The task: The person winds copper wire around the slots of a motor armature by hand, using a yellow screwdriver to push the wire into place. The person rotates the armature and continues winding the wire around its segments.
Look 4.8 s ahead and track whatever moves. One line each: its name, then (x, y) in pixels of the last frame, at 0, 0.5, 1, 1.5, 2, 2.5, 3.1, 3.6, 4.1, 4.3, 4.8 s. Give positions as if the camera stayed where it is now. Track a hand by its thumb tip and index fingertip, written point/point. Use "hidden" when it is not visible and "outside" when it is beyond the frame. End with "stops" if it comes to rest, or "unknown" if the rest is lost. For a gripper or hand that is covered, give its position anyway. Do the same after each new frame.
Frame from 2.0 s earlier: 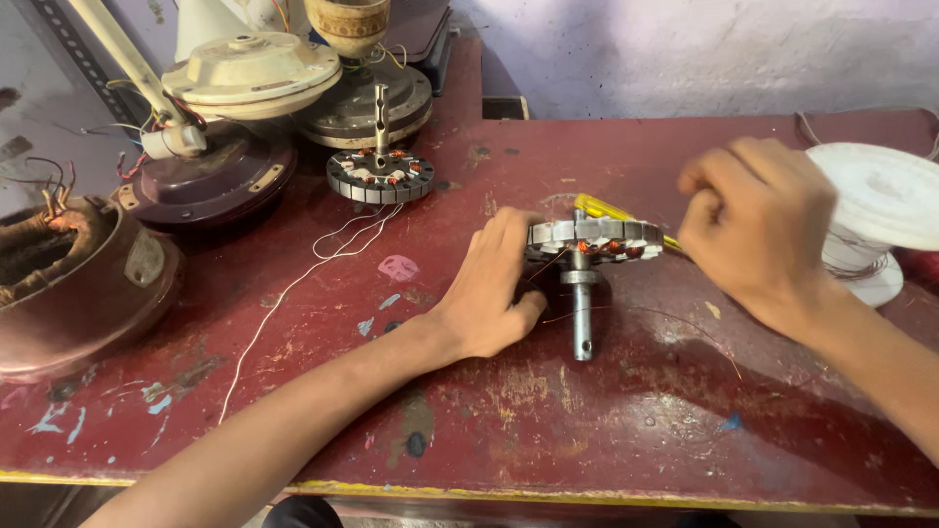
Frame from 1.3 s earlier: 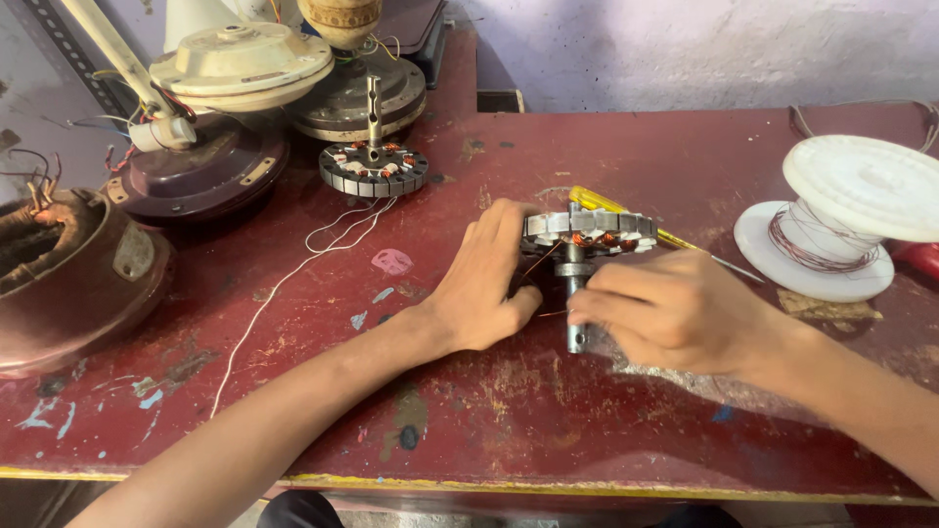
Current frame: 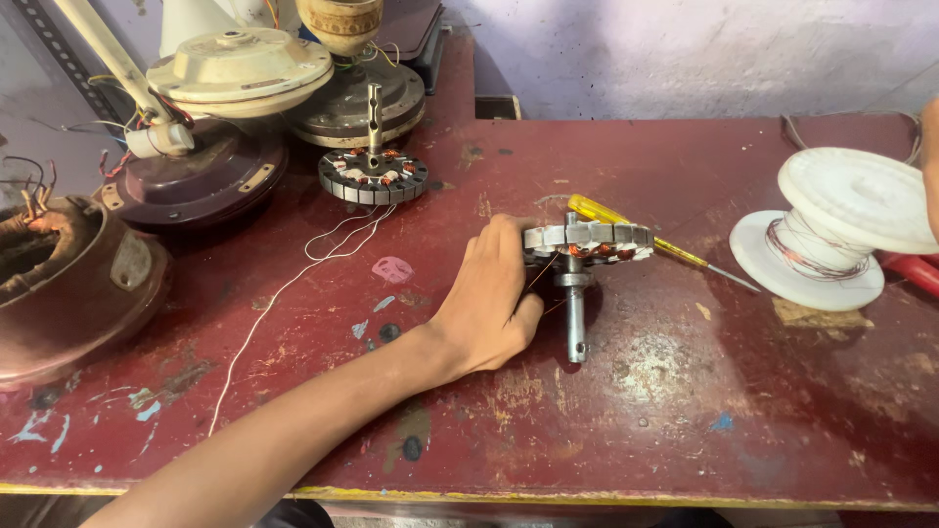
thin copper wire strand: (624, 257) (617, 263) (633, 263) (632, 241) (607, 226) (599, 223) (601, 263) (592, 275) (596, 277) (609, 195) (600, 199)
left hand: (526, 298)/(532, 230) (547, 283)/(534, 224) (562, 311)/(571, 276) (586, 325)/(581, 308) (594, 356)/(575, 328) (606, 378)/(583, 315) (571, 346)/(580, 319) (569, 340)/(581, 317) (552, 328)/(581, 305) (578, 335)/(579, 277) (588, 316)/(564, 202)
right hand: (875, 103)/(862, 91) (654, 230)/(653, 200) (699, 225)/(706, 228) (672, 197)/(677, 197) (627, 175)/(625, 160) (608, 150)/(606, 142) (623, 150)/(631, 154) (605, 253)/(609, 244) (624, 241)/(628, 231) (635, 218)/(640, 211) (624, 215)/(628, 206)

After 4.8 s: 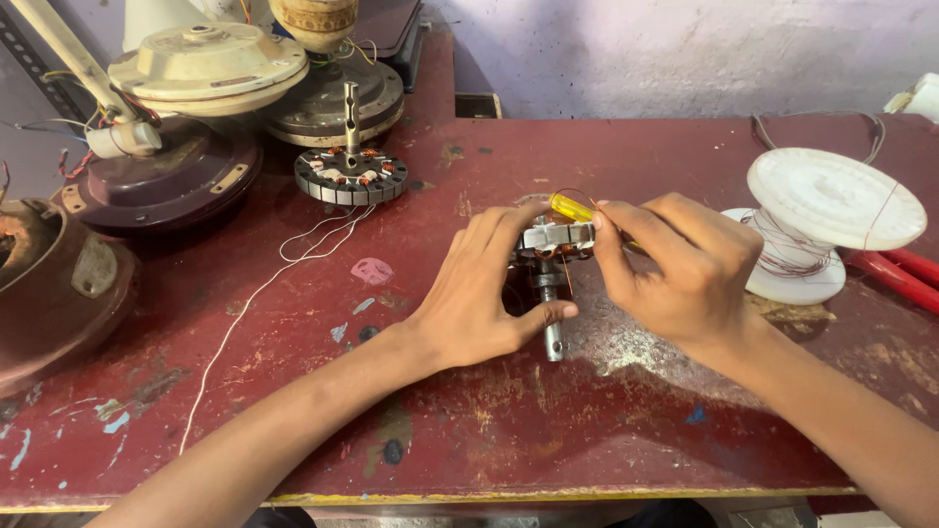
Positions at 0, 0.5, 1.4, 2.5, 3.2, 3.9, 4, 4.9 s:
thin copper wire strand: (580, 198) (557, 259) (543, 283) (540, 291) (531, 312) (533, 322) (533, 320) (516, 339)
left hand: (569, 314)/(544, 201) (559, 310)/(535, 176) (528, 246)/(541, 195) (529, 257)/(533, 231) (552, 268)/(541, 231) (547, 269)/(535, 230) (550, 268)/(538, 231) (563, 282)/(542, 221)
right hand: (603, 214)/(606, 205) (564, 256)/(565, 234) (559, 276)/(564, 264) (552, 308)/(557, 295) (540, 330)/(546, 322) (535, 349)/(550, 354) (534, 349)/(552, 356) (542, 387)/(536, 386)

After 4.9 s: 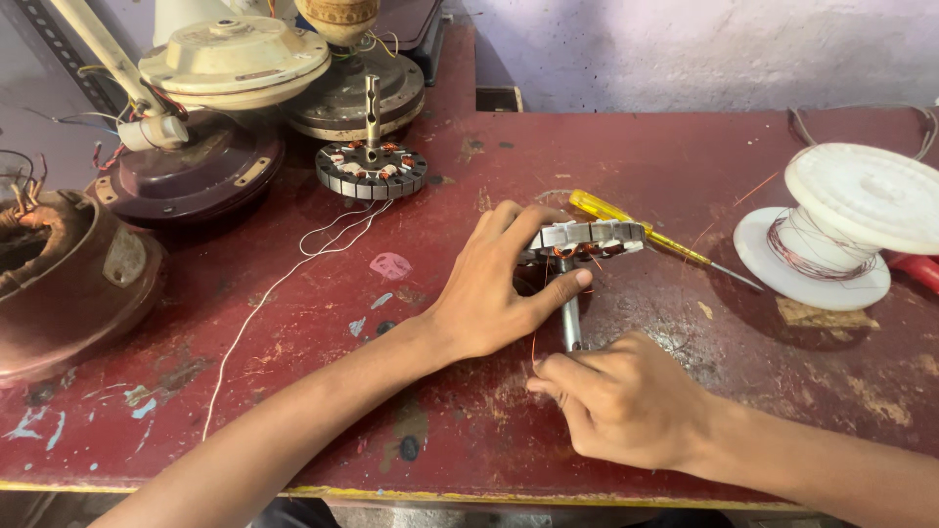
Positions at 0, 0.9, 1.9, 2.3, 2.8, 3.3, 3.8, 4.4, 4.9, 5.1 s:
thin copper wire strand: (536, 337) (540, 378) (520, 395) stops
left hand: (584, 281)/(563, 218) (576, 269)/(563, 214) (563, 270)/(550, 231) (567, 277)/(559, 230) (566, 277)/(558, 216) (570, 279)/(570, 218) (570, 281)/(564, 232) (565, 258)/(554, 231) (559, 263)/(547, 233) (560, 264)/(561, 201)
right hand: (560, 387)/(554, 385) (565, 478)/(537, 486) (581, 252)/(579, 217) (588, 259)/(579, 212) (580, 263)/(574, 224) (582, 261)/(587, 218) (583, 260)/(587, 221) (580, 259)/(583, 222) (582, 258)/(577, 222) (586, 260)/(578, 229)

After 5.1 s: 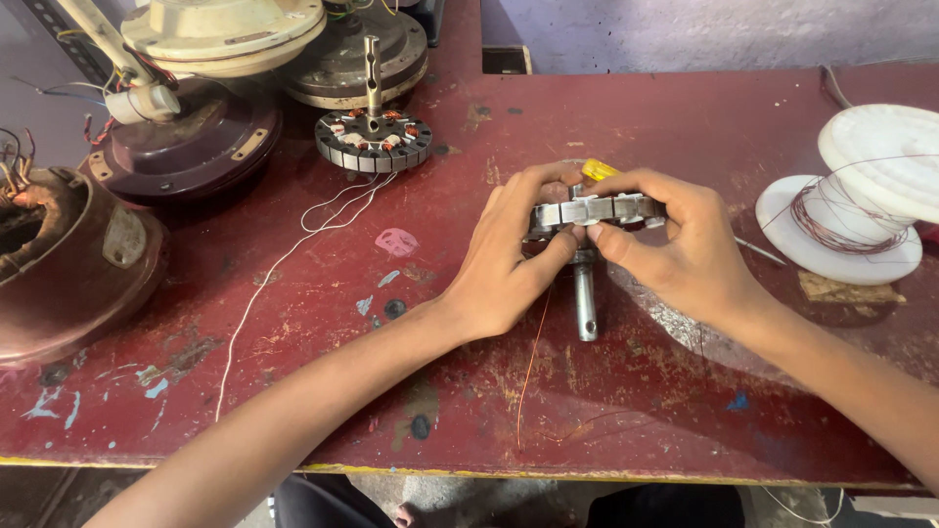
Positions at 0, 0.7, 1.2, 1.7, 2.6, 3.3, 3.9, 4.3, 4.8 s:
motor armature with steel shaft: (585, 217) (588, 216) (589, 217) (587, 220) (586, 219) (581, 222) (579, 221) (582, 219) (558, 227)
thin copper wire strand: (528, 371) (528, 371) (528, 371) (528, 371) (528, 371) (518, 365) (554, 355) (574, 407) (548, 316)
left hand: (569, 238)/(572, 172) (568, 240)/(574, 200) (569, 234)/(573, 201) (567, 252)/(575, 215) (565, 249)/(569, 211) (522, 252)/(562, 221) (571, 278)/(560, 212) (561, 286)/(558, 188) (621, 426)/(594, 409)
right hand: (597, 233)/(589, 200) (592, 241)/(595, 208) (589, 240)/(591, 208) (589, 252)/(590, 222) (566, 305)/(575, 290) (558, 271)/(540, 291) (566, 401)/(567, 411) (608, 485)/(630, 493) (682, 382)/(668, 366)

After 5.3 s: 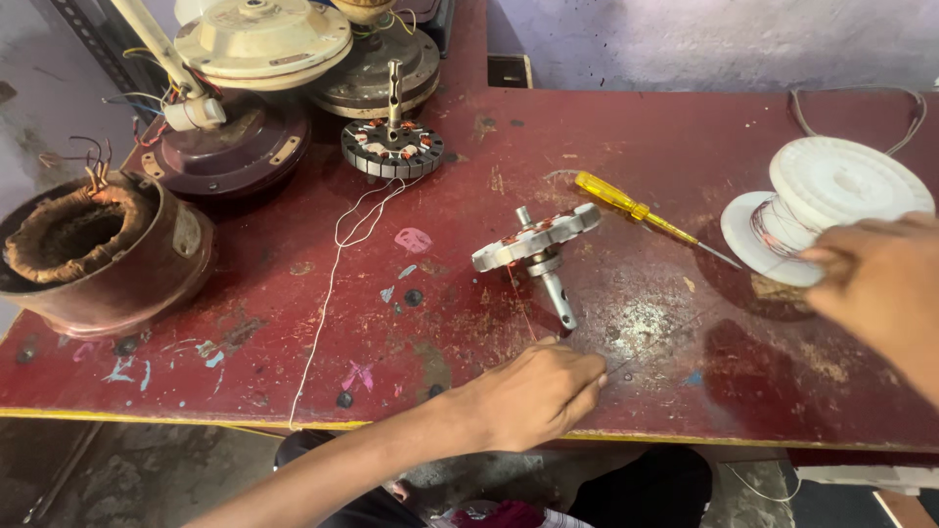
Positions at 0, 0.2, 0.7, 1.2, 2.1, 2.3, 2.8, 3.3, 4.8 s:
motor armature with steel shaft: (537, 242) (537, 242) (537, 242) (548, 235) (575, 235) stops
thin copper wire strand: (524, 311) (530, 320) (531, 305) (532, 290) (630, 354) (624, 348) (606, 354) (635, 337) (610, 264)
left hand: (599, 385)/(582, 391) (598, 398)/(585, 399) (614, 419)/(608, 410) (593, 409)/(571, 404) (616, 403)/(588, 400) (613, 394)/(584, 393) (596, 360)/(582, 365) (613, 384)/(576, 395) (613, 342)/(600, 314)
right hand: (814, 270)/(813, 252) (854, 273)/(854, 241) (505, 370)/(478, 332) (554, 248)/(563, 221) (620, 262)/(626, 229) (627, 311)/(623, 278) (609, 359)/(605, 314) (704, 213)/(721, 208) (611, 205)/(605, 190)

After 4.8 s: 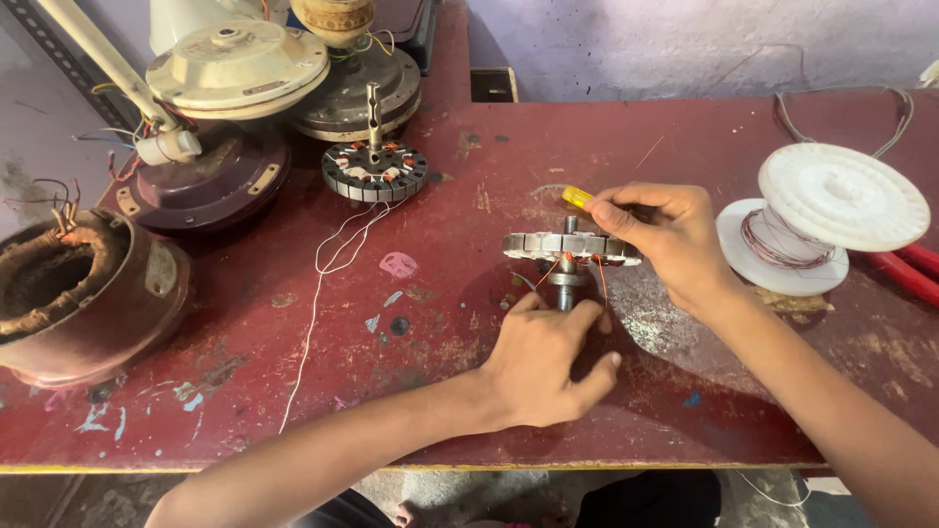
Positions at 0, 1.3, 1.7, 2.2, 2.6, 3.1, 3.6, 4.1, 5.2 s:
thin copper wire strand: (603, 279) (650, 143) (646, 151) (636, 177) (619, 159) (620, 192) (639, 179) (639, 182) hidden
left hand: (611, 359)/(596, 330) (621, 366)/(636, 283) (586, 295)/(569, 218) (564, 266)/(568, 225) (567, 266)/(566, 220) (577, 281)/(565, 228) (555, 269)/(575, 238) (534, 265)/(562, 226) (574, 277)/(560, 223)
right hand: (601, 217)/(594, 202) (611, 157)/(616, 153) (599, 167)/(610, 162) (642, 141)/(662, 154) (610, 201)/(591, 226) (604, 216)/(596, 211) (619, 200)/(614, 204) (616, 207)/(616, 198) (576, 308)/(576, 285)

